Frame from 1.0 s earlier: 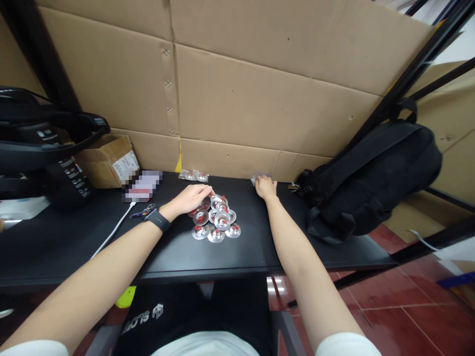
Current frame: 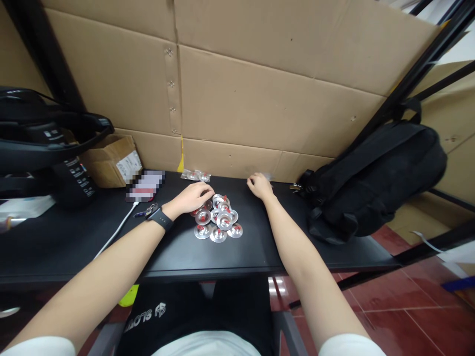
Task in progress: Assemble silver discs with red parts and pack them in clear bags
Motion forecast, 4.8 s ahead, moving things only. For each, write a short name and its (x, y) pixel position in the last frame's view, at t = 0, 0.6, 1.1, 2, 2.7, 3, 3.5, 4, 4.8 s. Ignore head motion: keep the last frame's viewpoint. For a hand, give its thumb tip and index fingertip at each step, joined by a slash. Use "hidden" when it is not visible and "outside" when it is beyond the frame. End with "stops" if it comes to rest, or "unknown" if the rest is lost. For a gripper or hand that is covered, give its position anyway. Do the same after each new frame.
small clear zip bag: (190, 175) (190, 175) (190, 175) (190, 175) (199, 178) (200, 180) (193, 182) (195, 174) (209, 197)
small clear zip bag: (203, 177) (203, 177) (203, 177) (203, 177) (211, 177) (217, 180) (229, 183) (233, 185) (229, 188)
left hand: (213, 193)/(213, 196) (194, 188)/(191, 180) (185, 198)/(182, 195) (200, 188)/(198, 191) (200, 185)/(200, 180) (197, 186)/(198, 181) (191, 186)/(194, 181) (190, 172)/(193, 171) (210, 189)/(205, 201)
right hand: (248, 179)/(248, 183) (242, 183)/(239, 184) (242, 184)/(240, 185) (241, 186)/(238, 186) (227, 188)/(212, 184) (226, 186)/(220, 182) (228, 186)/(231, 186) (241, 176)/(238, 175) (229, 183)/(224, 186)

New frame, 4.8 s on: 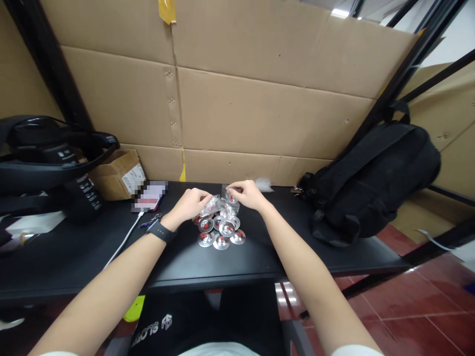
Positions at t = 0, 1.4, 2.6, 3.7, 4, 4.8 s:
small clear zip bag: (211, 206) (211, 204) (211, 201) (209, 199) (212, 207) (215, 197)
small clear zip bag: (229, 196) (228, 196) (232, 194) (229, 186) (220, 207) (220, 196)
left hand: (212, 198)/(207, 210) (214, 195)/(215, 200) (212, 191)/(213, 195) (207, 184)/(207, 189) (218, 189)/(219, 190) (219, 204)/(210, 180)
right hand: (230, 191)/(226, 193) (226, 187)/(226, 190) (236, 181)/(235, 185) (238, 172)/(233, 174) (219, 193)/(219, 192) (222, 198)/(224, 175)

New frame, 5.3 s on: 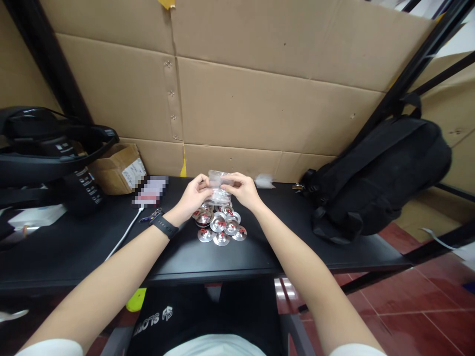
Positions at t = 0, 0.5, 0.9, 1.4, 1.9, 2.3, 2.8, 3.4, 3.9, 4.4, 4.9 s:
small clear zip bag: (217, 189) (217, 189) (214, 183) (215, 185) (216, 188) (217, 187) (205, 179) (209, 178) (263, 170) (261, 180) (260, 180)
small clear zip bag: (220, 188) (221, 188) (219, 185) (218, 186) (219, 189) (220, 187) (208, 178) (212, 177) (264, 171) (263, 180) (261, 180)
left hand: (216, 192)/(207, 186) (217, 193)/(218, 196) (214, 191)/(218, 180) (215, 189)/(219, 183) (220, 192)/(221, 184) (218, 192)/(208, 165) (211, 189)/(203, 176) (217, 191)/(211, 180) (211, 190)/(211, 178) (209, 189)/(211, 179) (207, 188)/(209, 179)
right hand: (220, 188)/(222, 178) (221, 190)/(230, 166) (226, 184)/(232, 167) (225, 182)/(228, 180) (221, 192)/(219, 183) (222, 192)/(224, 164) (213, 198)/(206, 186) (215, 193)/(211, 192) (263, 178)/(260, 177) (265, 187)/(262, 184) (265, 188)/(261, 180)

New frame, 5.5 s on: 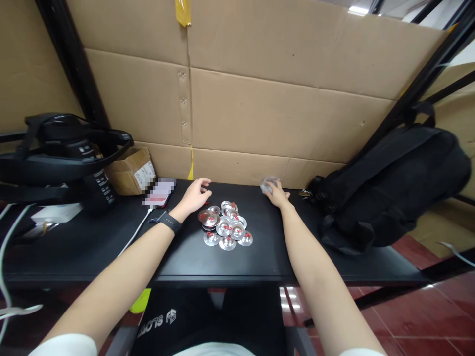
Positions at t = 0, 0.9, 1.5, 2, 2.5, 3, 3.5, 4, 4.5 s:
silver disc: hidden (227, 205) (227, 195) (224, 193) (245, 197) hidden hidden hidden hidden
silver disc: hidden hidden hidden hidden (227, 207) (226, 207) (228, 205) (223, 195) (224, 189)
small red part: hidden hidden hidden (219, 193) (206, 199) hidden hidden hidden hidden
left hand: (208, 193)/(211, 183) (210, 205)/(217, 202) (220, 196)/(224, 195) (220, 195)/(221, 197) (204, 199)/(204, 201) (206, 199)/(209, 198) (211, 196)/(217, 198) (225, 199)/(228, 196) (221, 192)/(222, 193)
right hand: (266, 192)/(265, 184) (236, 204)/(231, 200) (230, 195)/(228, 194) (219, 199)/(222, 192) (244, 203)/(244, 198) (230, 209)/(224, 206) (231, 204)/(226, 201) (223, 191)/(229, 191) (221, 198)/(225, 188)

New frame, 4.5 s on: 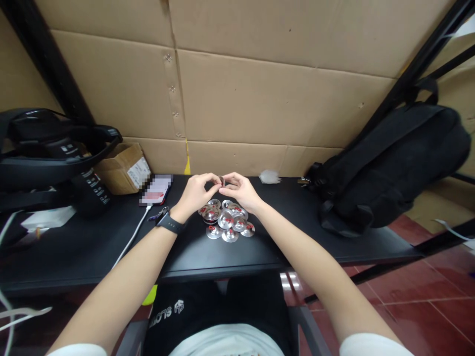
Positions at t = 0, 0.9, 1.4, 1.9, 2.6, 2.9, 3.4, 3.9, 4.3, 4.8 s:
silver disc: (223, 182) (245, 189) (245, 190) (245, 190) (245, 190) (245, 190) (245, 190) (245, 190) (245, 190) hidden
silver disc: hidden (227, 204) (227, 204) (226, 204) (223, 190) (224, 184) (227, 186) (251, 182) (251, 187) (244, 192)
small red part: (221, 182) (204, 191) hidden hidden hidden hidden hidden (206, 193) stops
small red part: hidden hidden hidden hidden (223, 188) (221, 187) (219, 184) (205, 190) (206, 191) hidden
left hand: (220, 185)/(221, 186) (200, 191)/(203, 187) (214, 205)/(215, 207) (215, 204)/(212, 207) (218, 186)/(218, 189) (219, 185)/(219, 187) (214, 181)/(213, 184) (201, 189)/(200, 190) (202, 191)/(202, 192) (205, 191)/(206, 194)
right hand: (220, 191)/(223, 181) (242, 194)/(243, 188) (240, 192)/(237, 188) (228, 205)/(226, 204) (222, 183)/(230, 186) (220, 191)/(229, 188) (219, 192)/(229, 182) (249, 190)/(247, 181) (248, 196)/(246, 191) (245, 199)/(240, 193)

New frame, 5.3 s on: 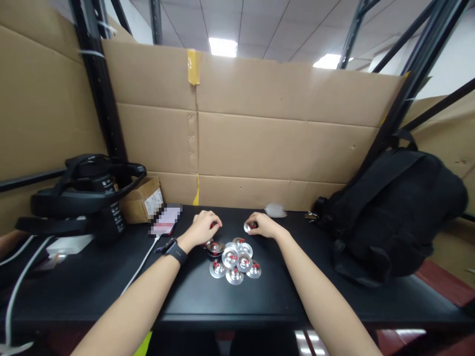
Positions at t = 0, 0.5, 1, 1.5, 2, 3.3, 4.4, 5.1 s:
silver disc: (249, 226) (243, 224) (229, 222) (242, 214) (250, 224) hidden hidden hidden
silver disc: hidden hidden hidden hidden hidden (239, 228) (249, 219) (251, 226)
small red part: hidden hidden (227, 221) (220, 217) (215, 222) hidden hidden hidden
left hand: (218, 225)/(221, 228) (226, 231)/(229, 232) (228, 223)/(228, 223) (216, 215)/(217, 216) (211, 222)/(212, 219) (223, 229)/(225, 230) (210, 215)/(209, 219) (208, 243)/(205, 241)
right hand: (250, 234)/(245, 227) (245, 223)/(245, 224) (230, 221)/(232, 222) (237, 220)/(242, 215) (250, 225)/(251, 224) (244, 224)/(242, 228) (246, 225)/(246, 216) (251, 233)/(248, 229)

